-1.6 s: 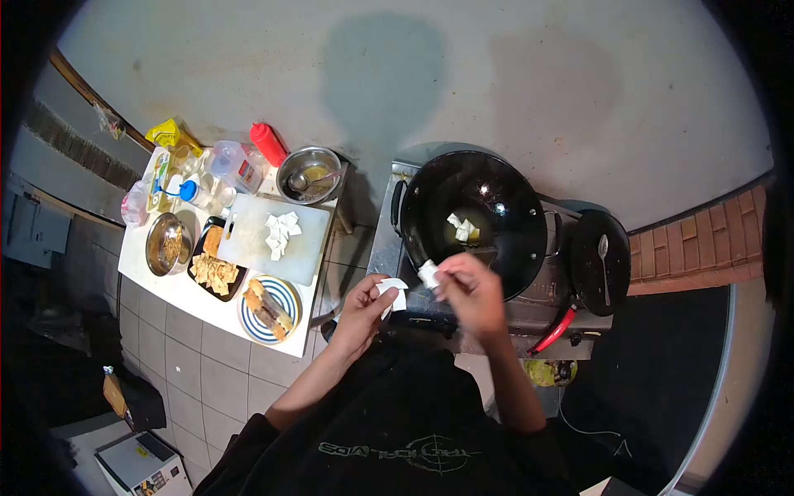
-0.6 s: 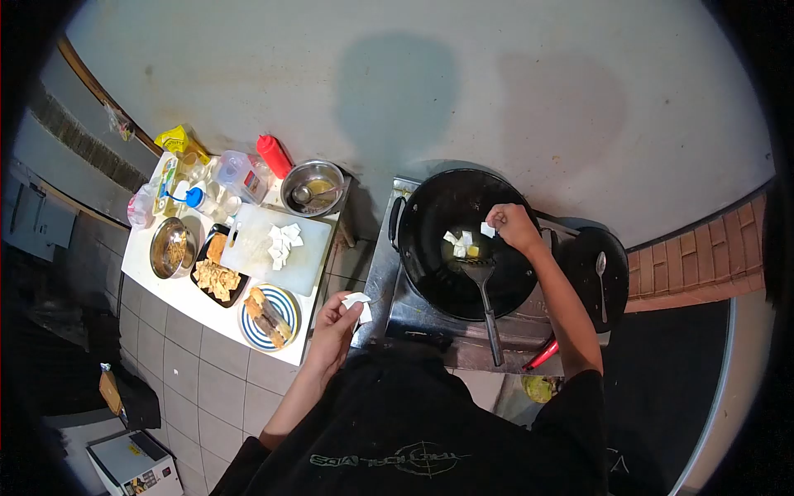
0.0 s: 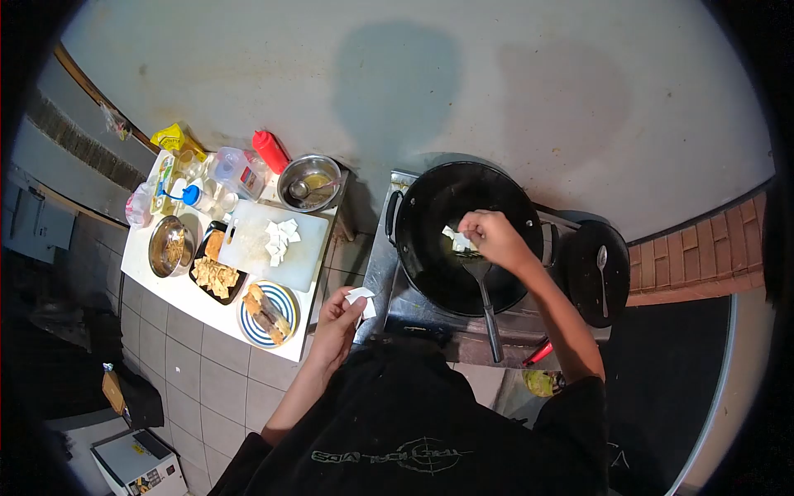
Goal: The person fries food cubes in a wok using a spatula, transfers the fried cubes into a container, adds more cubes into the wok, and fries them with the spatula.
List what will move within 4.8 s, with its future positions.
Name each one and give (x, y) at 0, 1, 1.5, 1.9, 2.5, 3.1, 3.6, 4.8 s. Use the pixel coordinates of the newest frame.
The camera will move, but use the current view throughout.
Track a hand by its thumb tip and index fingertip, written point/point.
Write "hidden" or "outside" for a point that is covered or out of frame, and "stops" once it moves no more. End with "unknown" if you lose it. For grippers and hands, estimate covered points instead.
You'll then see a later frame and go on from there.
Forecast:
handful of white food cubes: (362, 300) (347, 298) (375, 291) (388, 291) (372, 301) (390, 298) (367, 308) (411, 331)
left hand: (362, 297)/(361, 289) (346, 297)/(345, 287) (375, 290)/(375, 282) (392, 289)/(393, 283) (377, 296)/(376, 288) (395, 293)/(394, 287) (375, 298)/(379, 296) (404, 313)/(421, 313)
right hand: (471, 231)/(464, 226) (478, 203)/(472, 203) (410, 271)/(419, 263) (402, 281)/(410, 276) (507, 222)/(505, 224) (397, 309)/(409, 302) (463, 224)/(466, 219) (416, 323)/(415, 313)

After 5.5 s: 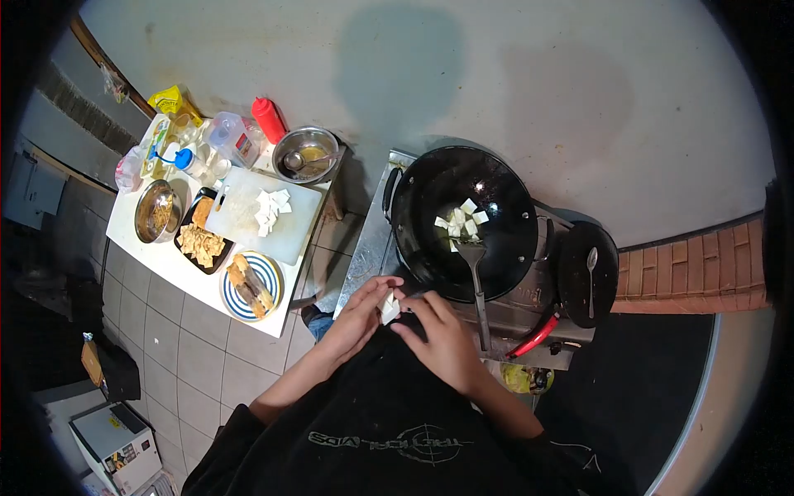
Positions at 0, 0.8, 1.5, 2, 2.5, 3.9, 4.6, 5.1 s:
slotted metal spatula: (478, 285) (478, 285) (478, 285) (478, 285) (478, 285) (478, 285) (482, 282) (512, 244)
handful of white food cubes: (390, 308) (378, 294) (393, 308) (471, 217) (460, 204) (460, 229) stops
left hand: (385, 282)/(401, 279) (384, 289)/(393, 271) (382, 284)/(400, 274) (376, 281)/(393, 274) (367, 280)/(388, 282) (361, 279)/(380, 284) (357, 258)/(355, 261) (381, 285)/(368, 285)
right hand: (404, 322)/(409, 302) (435, 278)/(431, 271) (403, 307)/(402, 293) (466, 214)/(467, 214) (459, 193)/(464, 193) (483, 188)/(481, 184) (477, 325)/(499, 307) (523, 285)/(530, 269)

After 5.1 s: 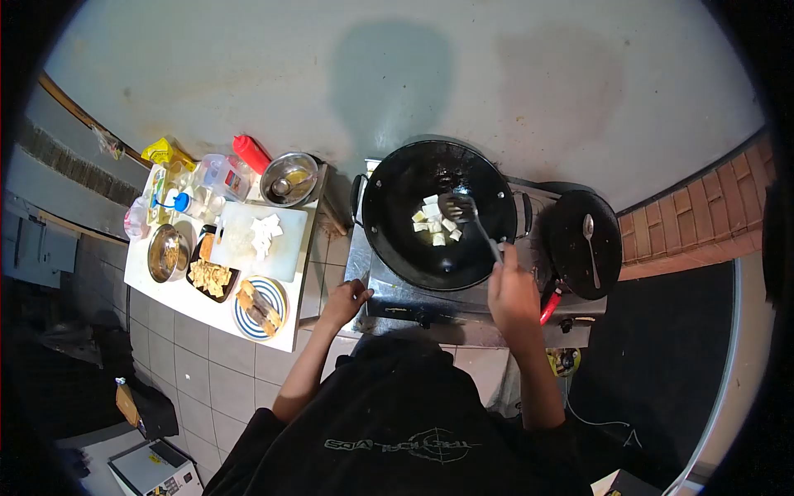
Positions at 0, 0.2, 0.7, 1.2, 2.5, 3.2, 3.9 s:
slotted metal spatula: (478, 224) (473, 221) (457, 221) (451, 230) (461, 232) (479, 253) (469, 248)
right hand: (497, 263)/(503, 246) (487, 250)/(496, 235) (480, 249)/(484, 234) (476, 251)/(477, 237) (485, 262)/(489, 247) (522, 279)/(521, 263) (501, 280)/(500, 261)

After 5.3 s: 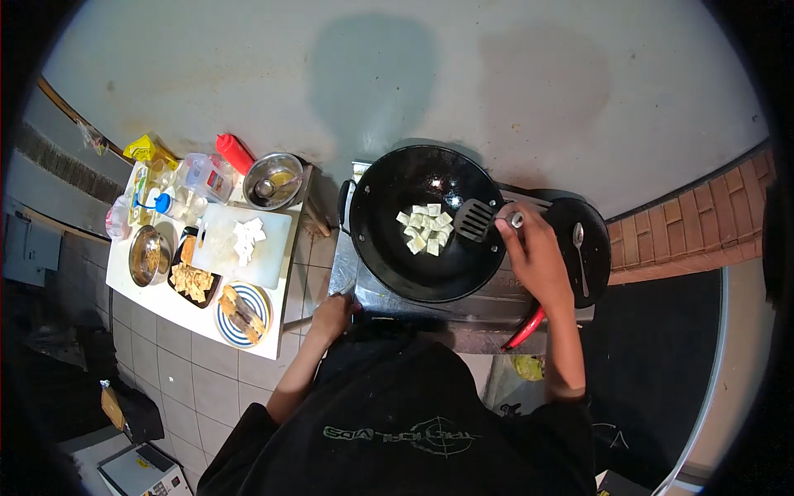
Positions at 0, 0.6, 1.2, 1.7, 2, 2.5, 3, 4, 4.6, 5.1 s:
slotted metal spatula: (491, 221) (471, 218) (473, 229) (459, 223) (461, 226) (465, 232) (457, 223) (461, 218) (464, 225) (465, 226)
left hand: (359, 303)/(348, 305) (357, 296)/(348, 299) (326, 223)/(325, 228) (349, 255)/(347, 253) (350, 259)/(349, 257) (353, 259)/(351, 259) stops
right hand: (503, 220)/(509, 212) (481, 196)/(487, 199) (476, 199)/(485, 189) (465, 198)/(472, 185) (467, 200)/(473, 192) (471, 202)/(478, 202) (469, 201)/(473, 196) (470, 199)/(475, 193) (472, 203)/(478, 204) (476, 202)/(480, 204)

